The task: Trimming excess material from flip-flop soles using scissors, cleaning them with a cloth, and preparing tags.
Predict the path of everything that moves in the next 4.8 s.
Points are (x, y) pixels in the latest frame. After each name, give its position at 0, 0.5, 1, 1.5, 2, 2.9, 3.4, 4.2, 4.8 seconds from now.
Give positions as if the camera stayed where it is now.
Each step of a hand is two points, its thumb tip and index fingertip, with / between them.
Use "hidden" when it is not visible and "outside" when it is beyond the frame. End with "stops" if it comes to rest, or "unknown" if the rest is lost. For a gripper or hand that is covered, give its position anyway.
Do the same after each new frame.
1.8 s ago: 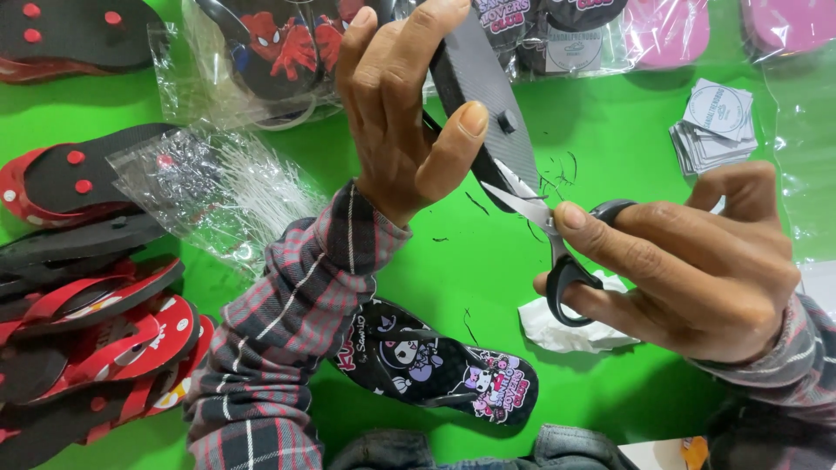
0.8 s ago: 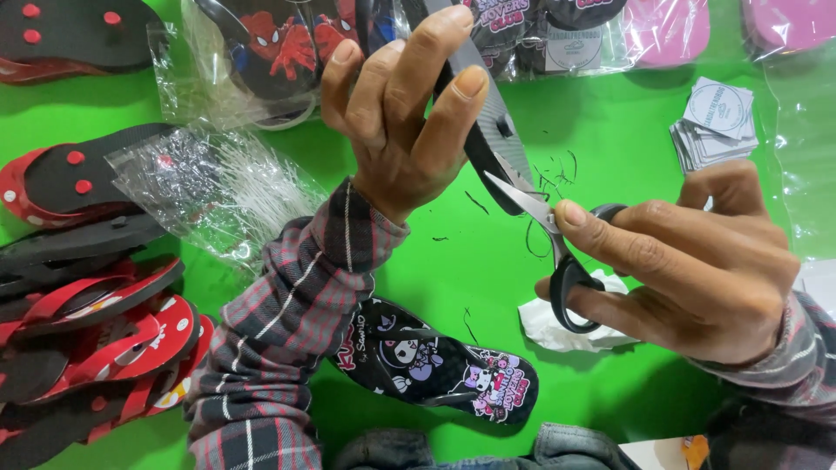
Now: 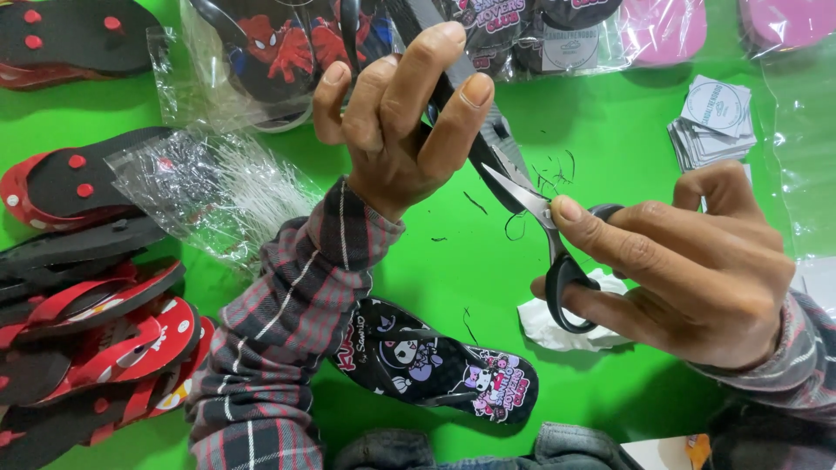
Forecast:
black Kuromi flip-flop: (462, 89) (468, 97) (493, 84) (559, 61) (541, 42) (435, 110) (447, 109) (417, 97) (415, 95)
black-handled scissors: (551, 219) (556, 213) (605, 197) (735, 168) (684, 157) (582, 178) (593, 174) (555, 208) (557, 205)
left hand: (466, 54)/(476, 86) (494, 92)/(489, 98) (557, 96)/(555, 98) (529, 107)/outside (481, 94)/outside (428, 175)/(405, 179) (463, 193)/(472, 93) (467, 170)/(447, 95) (467, 163)/(443, 97)
right hand: (560, 300)/(565, 211) (552, 277)/(574, 205) (557, 219)/(616, 163) (680, 135)/(741, 142) (644, 124)/(684, 129) (552, 229)/(564, 153) (561, 223)/(567, 162) (527, 224)/(553, 175) (528, 221)/(554, 177)

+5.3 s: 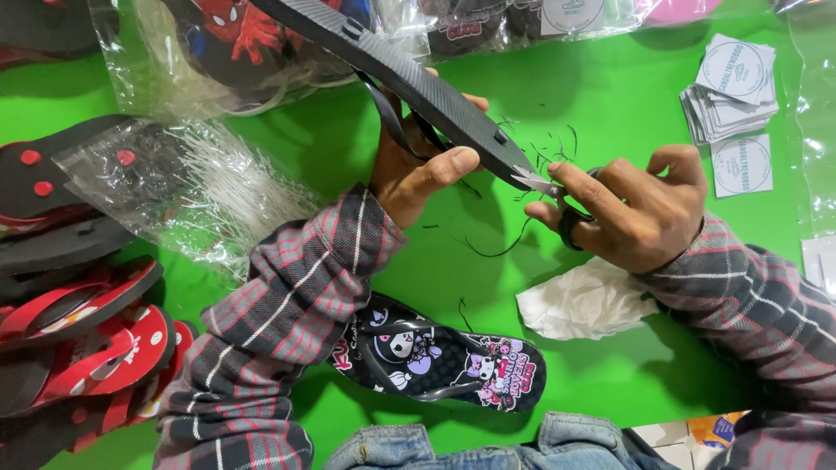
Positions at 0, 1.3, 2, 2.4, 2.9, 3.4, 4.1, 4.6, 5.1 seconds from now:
black Kuromi flip-flop: (402, 81) (409, 89) (415, 93) (416, 93) (420, 102) (426, 104) (428, 110) stops
black-handled scissors: (559, 195) (557, 197) (557, 201) (558, 204) (559, 210) stops
left hand: (468, 155)/(438, 84) (482, 175)/(445, 88) (494, 188)/(449, 94) (495, 190)/(446, 92) (503, 200)/(452, 98) (507, 206)/(460, 99) (510, 215)/(468, 98) stops
right hand: (528, 205)/(560, 167) (523, 218)/(562, 174) (520, 230)/(564, 184) (529, 223)/(576, 196) (528, 229)/(576, 200) (521, 244)/(574, 203) (525, 240)/(574, 204) (523, 235)/(573, 195) (535, 223)/(582, 205)

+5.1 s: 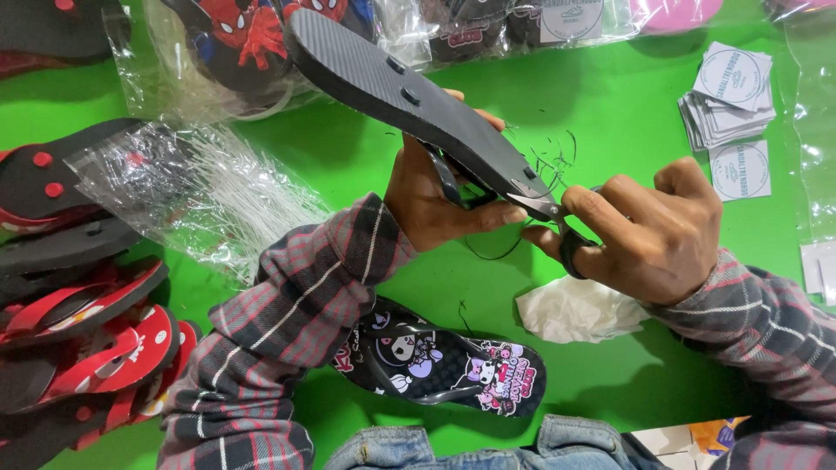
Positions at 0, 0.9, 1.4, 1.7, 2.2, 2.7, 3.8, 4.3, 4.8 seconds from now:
black Kuromi flip-flop: (434, 115) (448, 130) (454, 141) (452, 144) (458, 151) (463, 159) (447, 132) (425, 109) (428, 107)
black-handled scissors: (559, 215) (559, 217) (559, 220) (559, 220) (559, 222) (558, 224) (549, 213) (563, 192) (568, 192)
left hand: (514, 215)/(466, 105) (523, 226)/(487, 129) (528, 233)/(513, 175) (525, 228)/(505, 163) (528, 238)/(511, 164) (531, 243)/(517, 169) (529, 222)/(511, 152) (481, 175)/(445, 82) (479, 180)/(452, 78)
right hand: (533, 225)/(580, 207) (535, 224)/(577, 209) (537, 229)/(573, 205) (532, 229)/(575, 212) (535, 229)/(574, 212) (522, 241)/(575, 216) (540, 255)/(542, 174) (567, 244)/(579, 174) (587, 218)/(585, 173)

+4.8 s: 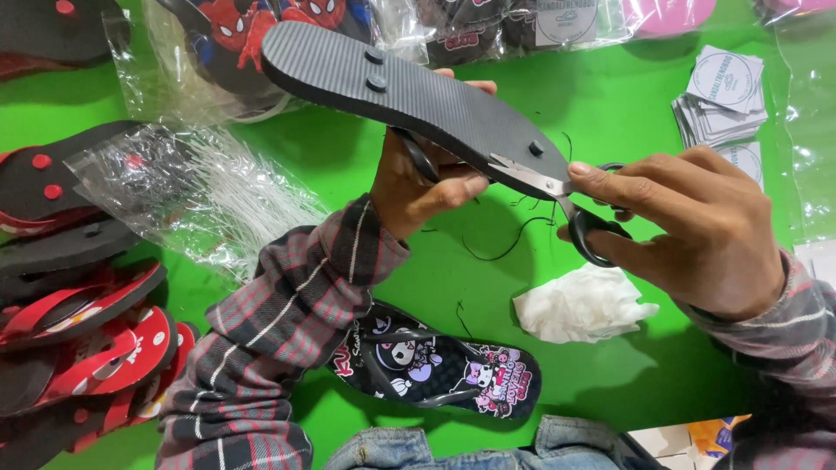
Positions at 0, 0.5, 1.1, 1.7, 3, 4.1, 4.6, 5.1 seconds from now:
black Kuromi flip-flop: (425, 110) (417, 94) (430, 111) (446, 129) (462, 147) (443, 127) (451, 132) (452, 134)
black-handled scissors: (563, 193) (569, 183) (550, 199) (546, 217) (539, 225) (541, 205) (568, 171) (575, 157)
left hand: (475, 181)/(447, 81) (451, 153)/(432, 65) (481, 182)/(444, 76) (496, 201)/(466, 97) (515, 229)/(511, 183) (486, 197)/(469, 94) (442, 188)/(452, 171) (441, 184)/(492, 89)
right hand: (582, 219)/(579, 175) (584, 213)/(590, 168) (562, 241)/(570, 185) (556, 256)/(557, 204) (546, 261)/(551, 212) (553, 243)/(564, 197) (571, 210)/(585, 157) (558, 219)/(584, 145)

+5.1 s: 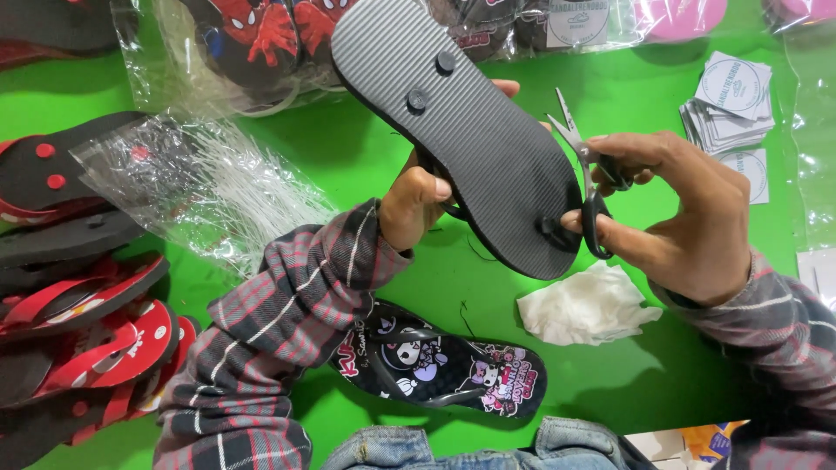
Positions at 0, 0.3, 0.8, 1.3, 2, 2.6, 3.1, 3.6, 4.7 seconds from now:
black Kuromi flip-flop: (464, 133) (476, 129) (481, 127) (468, 132) (472, 132) (493, 135) (490, 135) (495, 132) (524, 182)
black-handled scissors: (587, 159) (617, 163) (615, 186) (580, 234) (585, 228) (624, 166) (623, 163) (634, 152) (695, 134)
left hand: (453, 183)/(505, 89) (452, 184)/(429, 177) (480, 131)/(464, 86) (487, 147)/(394, 60) (492, 153)/(374, 47) (447, 123)/(376, 33) (454, 139)/(429, 50) (444, 159)/(453, 75) (491, 221)/(527, 172)
right hand: (568, 221)/(597, 147) (582, 213)/(611, 150) (578, 214)/(618, 163) (579, 230)/(594, 208) (585, 223)/(599, 206) (587, 219)/(605, 163) (590, 219)/(602, 163) (602, 205)/(611, 153) (662, 190)/(673, 131)

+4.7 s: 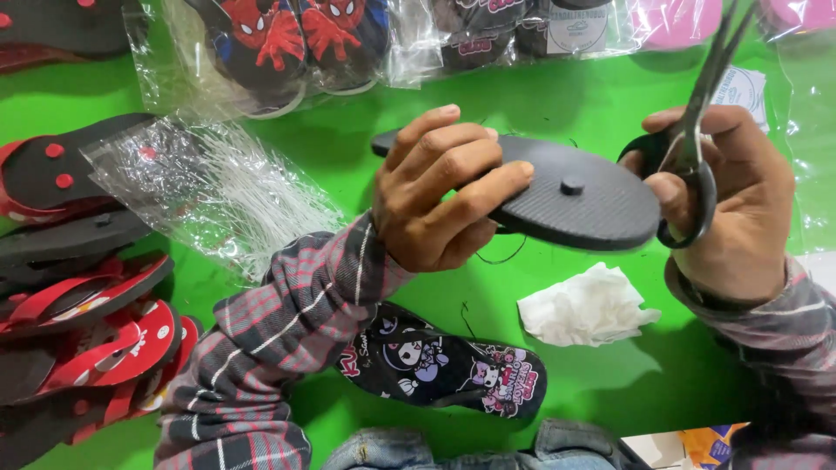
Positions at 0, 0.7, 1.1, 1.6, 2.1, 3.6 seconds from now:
black Kuromi flip-flop: (522, 183) (474, 197) (471, 203) (509, 134) (532, 80) (476, 123)
black-handled scissors: (687, 137) (652, 161) (623, 165) (696, 107) (759, 97) (618, 175)
left hand: (490, 219)/(524, 172) (493, 175)/(524, 140) (523, 183)/(521, 159) (533, 213)/(498, 122) (499, 174)/(448, 149) (500, 226)/(516, 162)
right hand: (656, 191)/(667, 134) (605, 216)/(646, 161) (581, 213)/(607, 155) (639, 148)/(673, 108) (705, 119)/(725, 85) (580, 209)/(619, 149)

